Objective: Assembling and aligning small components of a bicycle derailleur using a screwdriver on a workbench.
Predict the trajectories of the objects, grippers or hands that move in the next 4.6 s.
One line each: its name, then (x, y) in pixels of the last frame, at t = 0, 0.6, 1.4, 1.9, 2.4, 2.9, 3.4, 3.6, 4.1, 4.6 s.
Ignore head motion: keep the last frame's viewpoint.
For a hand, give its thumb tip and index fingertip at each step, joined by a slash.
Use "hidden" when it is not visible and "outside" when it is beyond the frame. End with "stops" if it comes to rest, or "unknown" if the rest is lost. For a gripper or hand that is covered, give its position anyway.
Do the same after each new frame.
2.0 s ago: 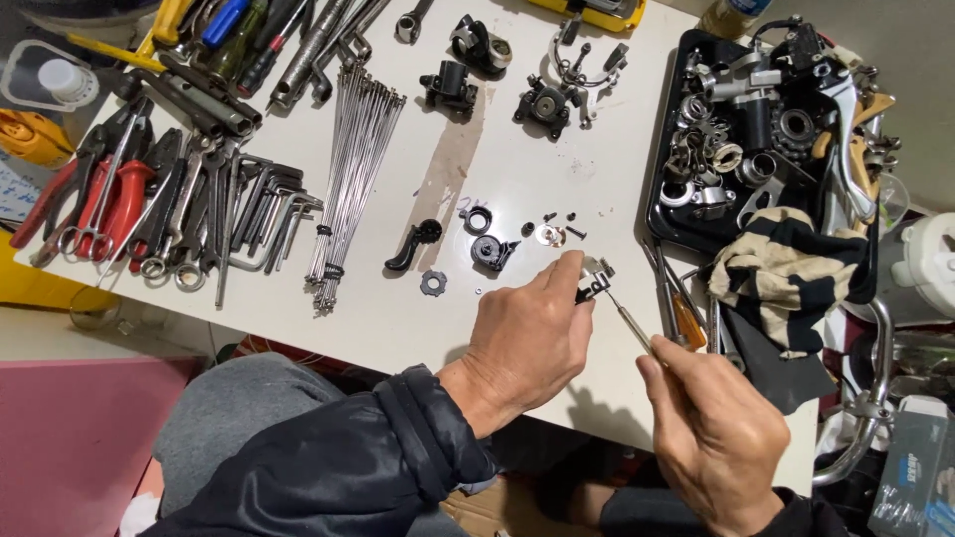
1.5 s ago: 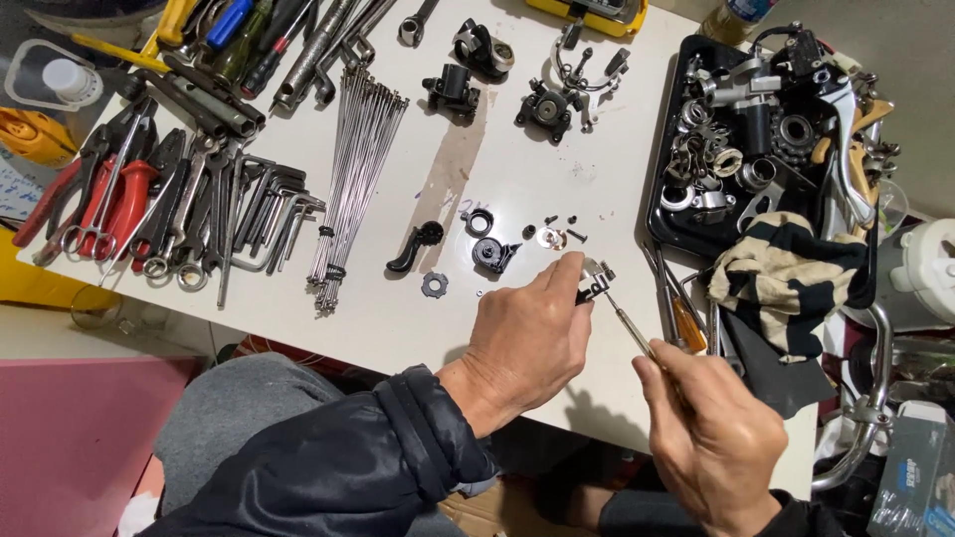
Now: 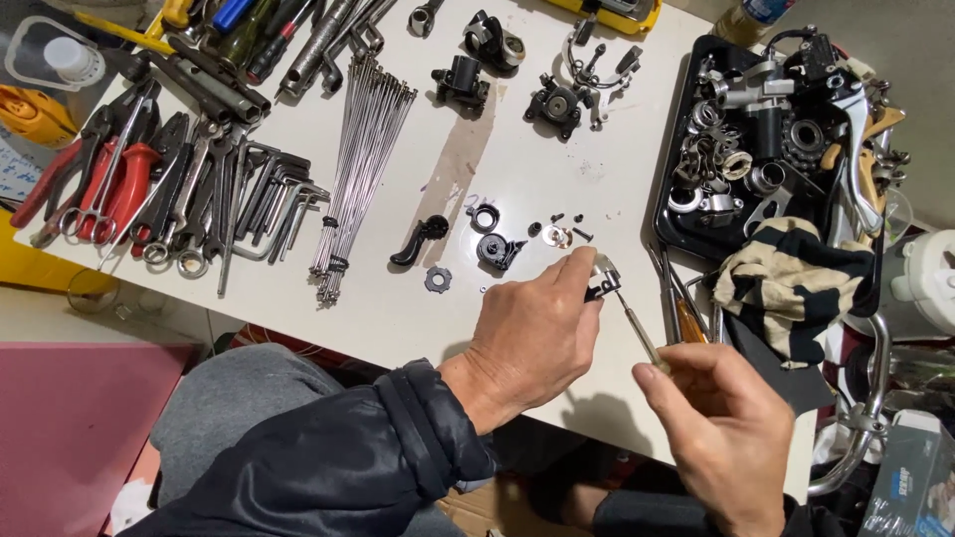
left hand: (592, 305)/(592, 261) (595, 304)/(595, 259) (600, 301)/(597, 250) (596, 304)/(596, 261) (597, 304)/(593, 258) (595, 302)/(594, 249) (597, 295)/(588, 238) (602, 292)/(590, 242) (599, 289)/(597, 239) (603, 289)/(600, 233)
right hand: (643, 371)/(657, 358) (650, 376)/(658, 360) (649, 370)/(663, 349) (666, 358)/(649, 357) (654, 361)/(654, 354) (664, 357)/(657, 357) (645, 357)/(659, 338) (636, 365)/(652, 343) (643, 368)/(640, 344) (646, 366)/(644, 337)

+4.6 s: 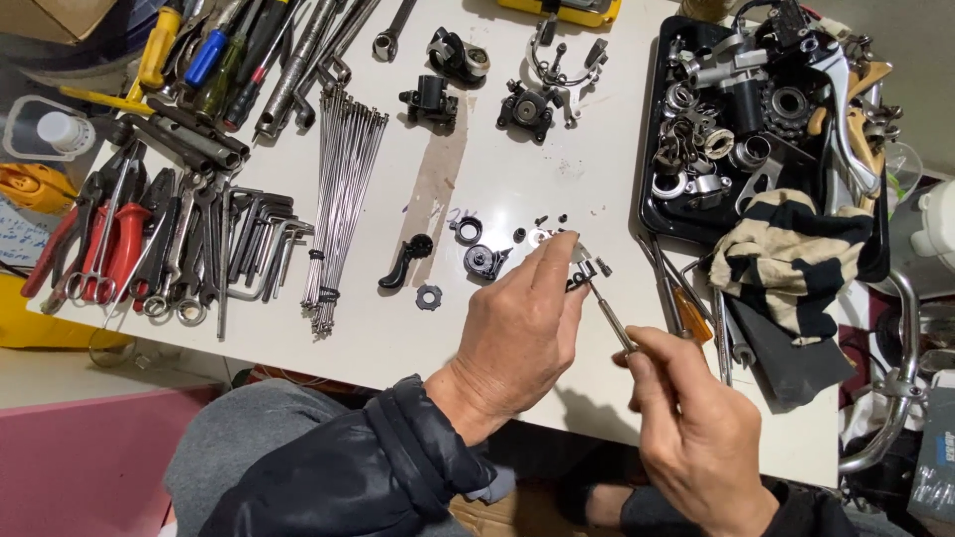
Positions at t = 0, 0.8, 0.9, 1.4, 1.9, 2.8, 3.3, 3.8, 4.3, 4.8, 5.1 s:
right hand: (636, 362)/(632, 333) (634, 350)/(644, 325) (635, 359)/(640, 329) (645, 365)/(655, 350) (657, 348)/(633, 350) (655, 351)/(644, 357) (636, 364)/(640, 338) (647, 356)/(639, 332) (653, 341)/(633, 328) (632, 363)/(632, 341) (648, 341)/(633, 337)

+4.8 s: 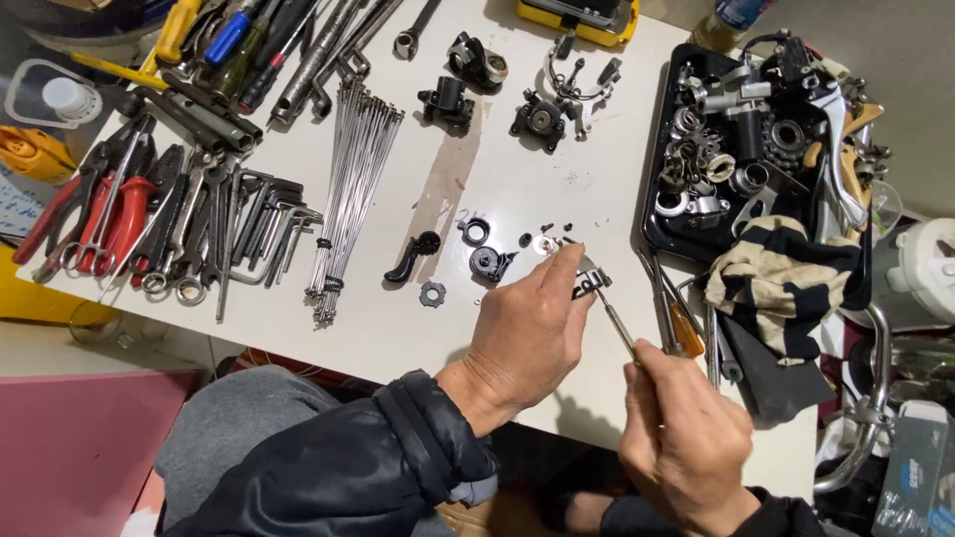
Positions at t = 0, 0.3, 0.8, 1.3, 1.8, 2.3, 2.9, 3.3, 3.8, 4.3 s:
slim metal screwdriver: (630, 345) (630, 337) (629, 338) (631, 338) (631, 340) (636, 340) (630, 334) (632, 334) (635, 328) (640, 307)
silver and black bicycle derailleur assembly: (586, 279) (579, 271) (579, 271) (581, 271) (582, 272) (584, 271) (583, 269) (583, 268) (577, 263) (603, 319)
left hand: (591, 297)/(579, 248) (585, 287)/(574, 236) (587, 284)/(575, 233) (587, 284)/(577, 233) (589, 286)/(580, 237) (592, 288)/(577, 236) (587, 283)/(578, 233) (586, 281)/(580, 231) (586, 280)/(571, 227) (610, 292)/(603, 261)
right hand: (635, 368)/(636, 348) (649, 349)/(635, 344) (646, 355)/(633, 345) (652, 349)/(636, 346) (656, 349)/(634, 345) (632, 360)/(644, 339) (646, 354)/(634, 345) (648, 350)/(631, 344) (650, 342)/(632, 345) (625, 325)/(633, 335)

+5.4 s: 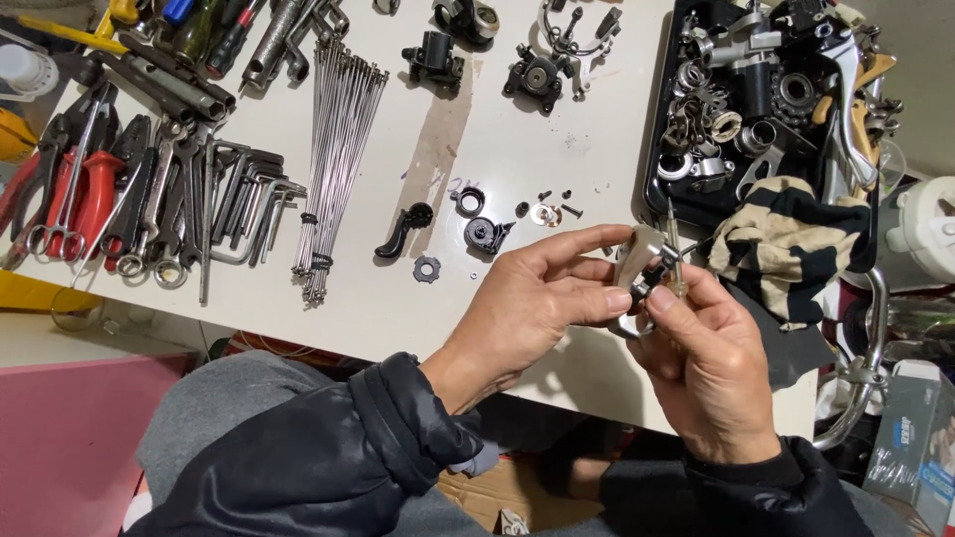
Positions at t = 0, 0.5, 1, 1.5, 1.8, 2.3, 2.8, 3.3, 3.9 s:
slim metal screwdriver: (676, 263) (684, 266) (683, 265) (678, 262) (685, 265) (667, 266) (666, 267) (670, 269) (701, 265)
left hand: (626, 304)/(634, 233) (626, 295)/(627, 239) (623, 303)/(630, 241) (608, 300)/(619, 261) (608, 303)/(622, 275) (603, 307)/(610, 255) (589, 305)/(615, 263) (589, 309)/(615, 280) (616, 305)/(624, 274)
right hand: (656, 292)/(650, 269) (652, 287)/(659, 275) (646, 292)/(656, 277) (638, 288)/(656, 284) (638, 297)/(662, 269) (630, 304)/(643, 270) (621, 311)/(644, 244) (617, 309)/(639, 265) (638, 308)/(659, 265)

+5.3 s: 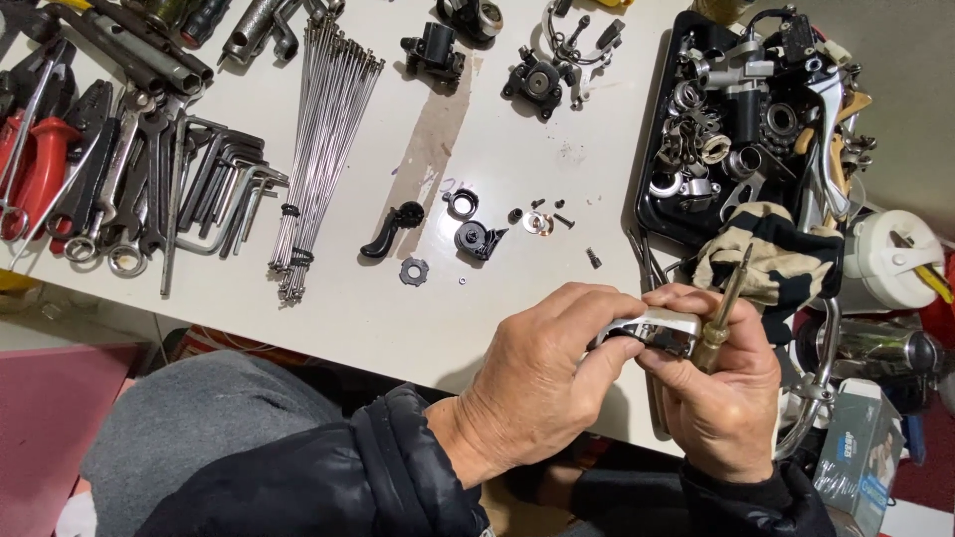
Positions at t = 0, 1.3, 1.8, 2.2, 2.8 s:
slim metal screwdriver: (724, 310) (747, 293) (642, 335) (639, 339) (638, 343)
silver and black bicycle derailleur assembly: (654, 331) (616, 285) (602, 261) stops
left hand: (630, 342)/(637, 307) (603, 282)/(607, 256) (587, 264)/(589, 232) (586, 262)/(583, 236) (588, 266)/(585, 243)
right hand: (650, 352)/(685, 310) (741, 315)/(722, 279) (649, 353)/(624, 339) (648, 357)/(620, 341) (647, 357)/(617, 344)

